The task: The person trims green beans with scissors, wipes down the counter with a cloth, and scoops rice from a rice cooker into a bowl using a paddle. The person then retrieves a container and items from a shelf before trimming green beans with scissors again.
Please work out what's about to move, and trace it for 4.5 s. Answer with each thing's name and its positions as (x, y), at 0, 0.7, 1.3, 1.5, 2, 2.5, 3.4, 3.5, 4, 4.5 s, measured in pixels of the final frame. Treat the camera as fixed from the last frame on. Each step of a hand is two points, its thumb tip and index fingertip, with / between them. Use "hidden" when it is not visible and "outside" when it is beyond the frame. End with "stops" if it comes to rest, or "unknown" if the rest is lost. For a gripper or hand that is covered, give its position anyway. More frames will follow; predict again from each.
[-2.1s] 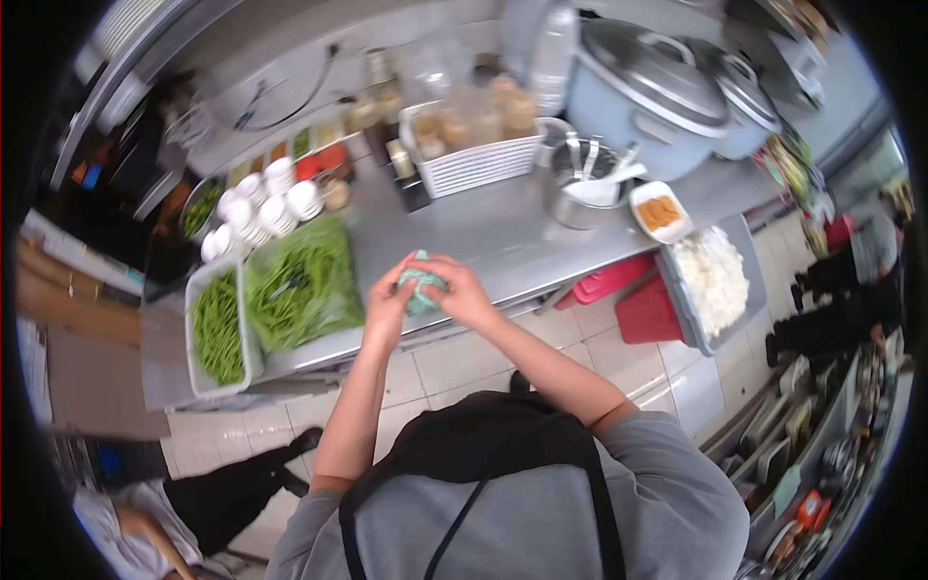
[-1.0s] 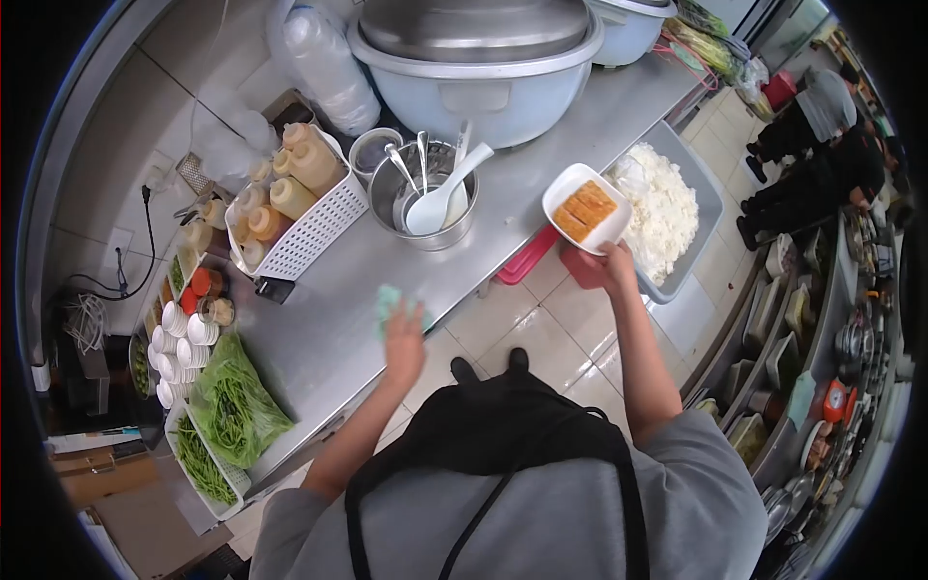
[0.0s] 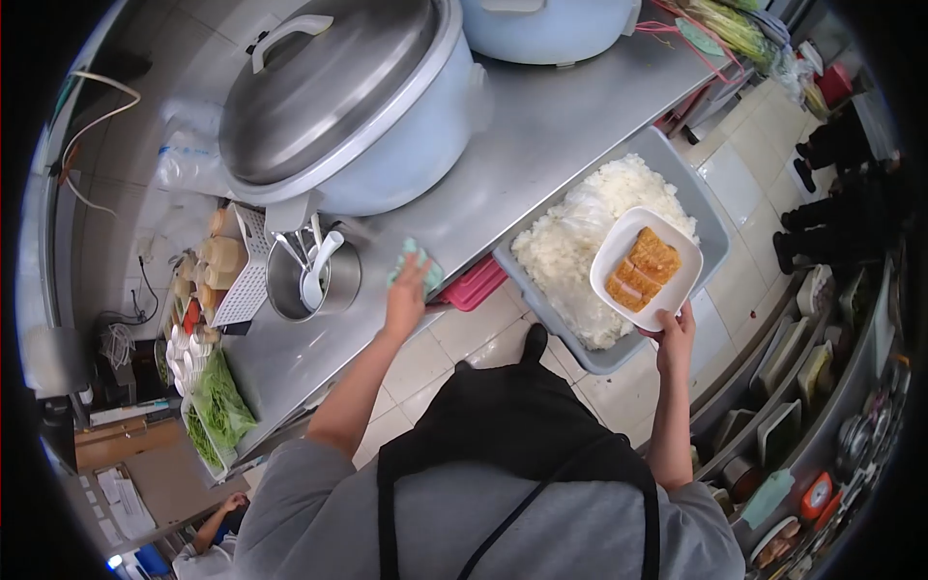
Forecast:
green cleaning cloth: (416, 267) (278, 449) (270, 392) (281, 357) (274, 339) (281, 341) (281, 341) (295, 340) (209, 324) (285, 444)
white square dish of fried food: (645, 268) (330, 376) (267, 375) (267, 375) (267, 383) (268, 382) (264, 378) (267, 383) (263, 459) (267, 484)
left hand: (419, 282)/(425, 259) (264, 458)/(264, 452) (262, 432)/(254, 420) (273, 400)/(265, 393) (259, 388)/(261, 376) (260, 386)/(258, 375) (262, 395)/(260, 383) (271, 405)/(270, 391) (281, 483)/(278, 473) (287, 507)/(284, 500)
right hand: (661, 311)/(668, 286) (370, 363)/(356, 349) (267, 384)/(270, 379) (258, 360)/(258, 351) (253, 346)/(257, 338) (263, 355)/(260, 352) (281, 359)/(288, 342) (291, 352)/(289, 330) (209, 339)/(199, 331) (275, 439)/(273, 443)

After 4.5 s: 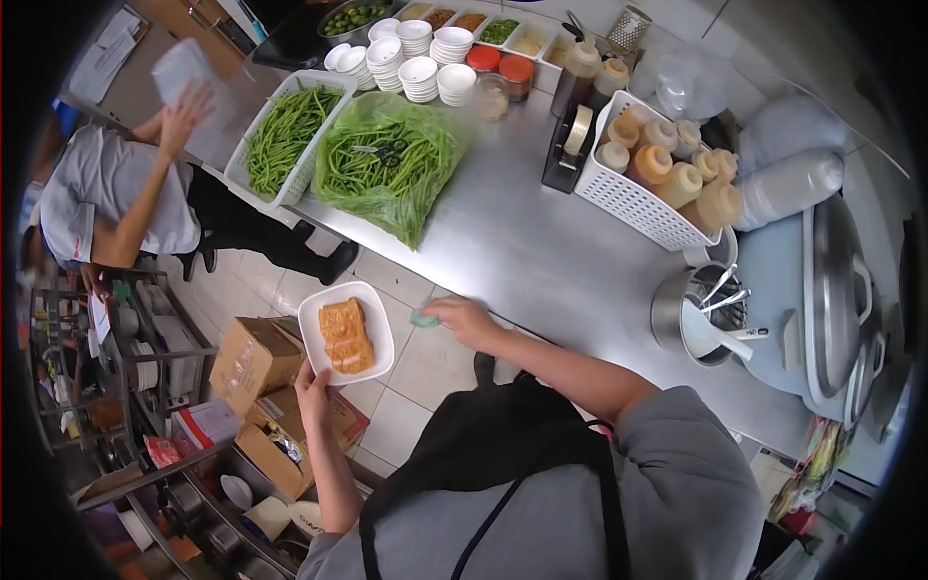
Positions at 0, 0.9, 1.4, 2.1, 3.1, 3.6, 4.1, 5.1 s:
green cleaning cloth: (426, 318) (574, 286) (632, 272) (636, 338) (597, 253) stops
white square dish of fried food: (345, 332) (551, 283) (497, 253) (507, 225) (510, 206) stops
left hand: (326, 371)/(324, 351) (497, 297)/(507, 277) (445, 275)/(453, 253) (468, 249)/(471, 233) (464, 262)/(457, 228) stops
right hand: (443, 315)/(427, 311) (547, 279)/(523, 263) (608, 293)/(636, 275) (620, 388)/(636, 365) (508, 366)/(508, 358) (565, 297)/(565, 289) (565, 292)/(564, 284) (559, 289)/(556, 280)

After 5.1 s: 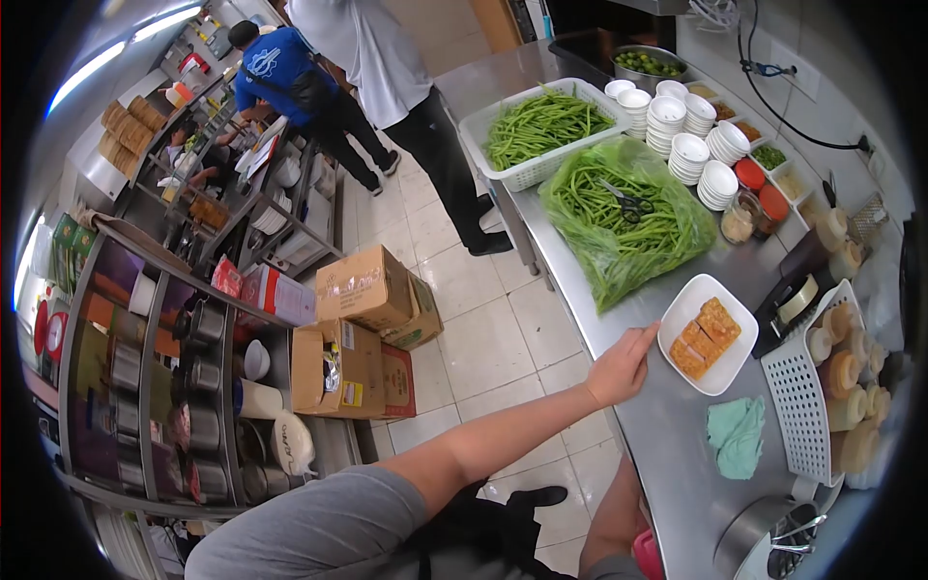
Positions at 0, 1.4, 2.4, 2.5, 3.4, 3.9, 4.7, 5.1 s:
round white bowl: hidden hidden outside outside (748, 511) (739, 510) (820, 463) (825, 468)
left hand: (642, 356)/(657, 320) (640, 360)/(660, 323) outside outside (749, 444)/(728, 474) (710, 529)/(739, 499) (800, 490)/(816, 453) (804, 499)/(818, 457)
right hand: (674, 441)/(677, 432) (671, 439)/(671, 427) outside outside (696, 532)/(712, 524) (760, 579)/(783, 564) unknown

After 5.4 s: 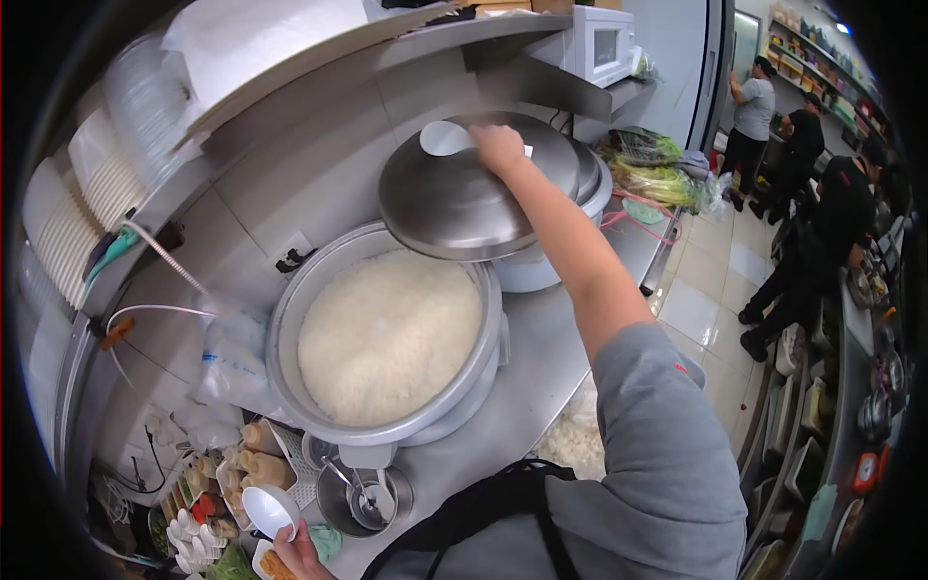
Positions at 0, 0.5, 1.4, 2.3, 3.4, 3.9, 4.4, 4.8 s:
round white bowl: (271, 512) (274, 514) (276, 471) (260, 430) (296, 474) (316, 510) (300, 544) (255, 549)
white plastic rice paddle: (452, 138) (415, 199) (344, 339) (378, 382) (259, 387) (242, 482) (256, 462) (288, 375)
left hand: (282, 528)/(272, 515) (288, 531)/(275, 518) (284, 490)/(277, 470) (222, 450)/(245, 414) (250, 484)/(281, 453) (273, 518)/(298, 488) (267, 558)/(285, 527) (232, 570)/(241, 533)
right hand: (480, 141)/(474, 138) (448, 139)/(464, 123) (357, 338)/(355, 337) (378, 385)/(381, 390) (296, 418)/(283, 408) (290, 497)/(276, 491) (290, 467)/(288, 464) (316, 350)/(289, 351)

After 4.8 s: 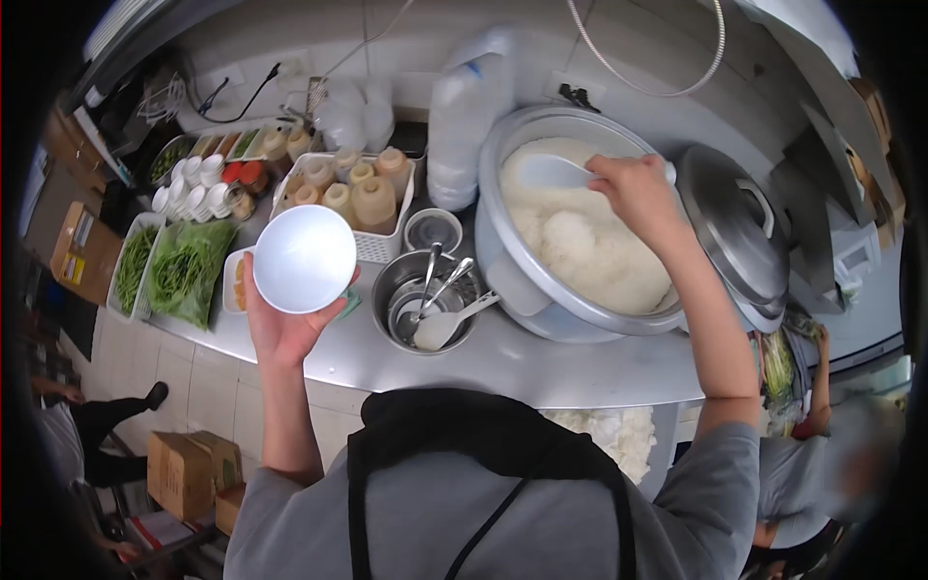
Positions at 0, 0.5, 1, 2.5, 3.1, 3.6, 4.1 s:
round white bowl: (304, 260) (380, 221) (463, 188) hidden (519, 153) (580, 181) (568, 177)
white plastic rice paddle: (563, 171) (602, 239) (576, 262) (571, 218) (591, 225) (629, 175) (604, 183)
left hand: (246, 256)/(309, 229) (326, 202)/(383, 192) (406, 157)/(455, 156) unknown
right hand: (607, 187)/(586, 159) (619, 249)/(592, 233) (600, 270)/(587, 256) (567, 222)/(550, 210) (611, 230)/(603, 213) (656, 194)/(644, 169) (641, 226)/(619, 190)

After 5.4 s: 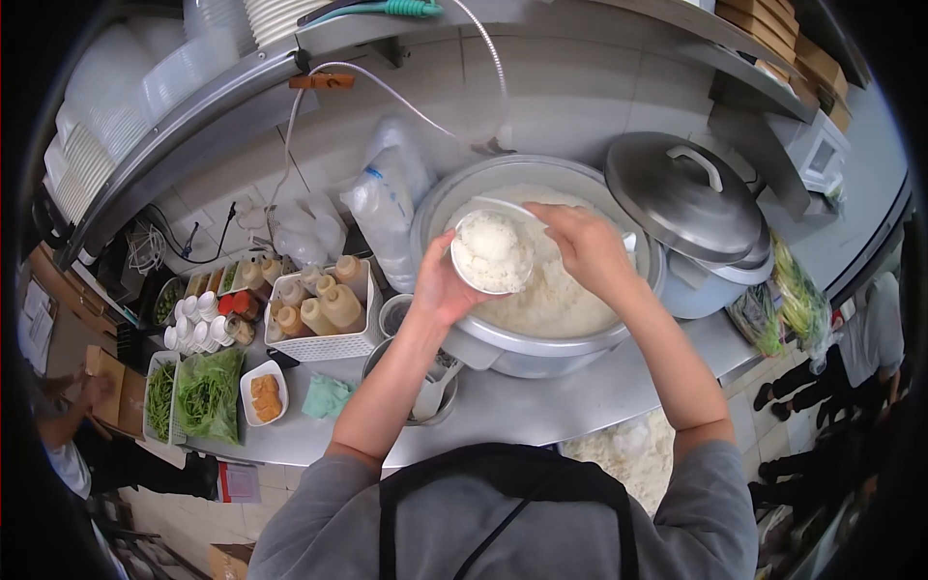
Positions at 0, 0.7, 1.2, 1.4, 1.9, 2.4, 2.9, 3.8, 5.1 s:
round white bowl: (492, 252) (473, 243) (475, 242) (468, 247) (400, 273) (260, 392) (332, 392) (342, 377) (330, 394)
white plastic rice paddle: (519, 212) (534, 231) (509, 242) (511, 241) (436, 229) (422, 390) stops
large steel rice cooker lid: (683, 196) (683, 196) (683, 196) (683, 196) (683, 196) (683, 196) (683, 196) (684, 195) (475, 312)
left hand: (448, 230)/(492, 227) (419, 232)/(469, 216) (423, 238)/(471, 219) (420, 241)/(474, 230) (346, 269)/(398, 248) (234, 398)/(258, 371) (308, 396)/(330, 381) (314, 387)/(333, 385) (277, 483)/(282, 476)
right hand: (556, 241)/(532, 219) (550, 260)/(547, 233) (546, 278)/(531, 243) (566, 264)/(534, 240) (489, 256)/(441, 243) (414, 380)/(414, 380) (508, 238)/(502, 237) (711, 173)/(713, 159) (480, 306)/(478, 312)

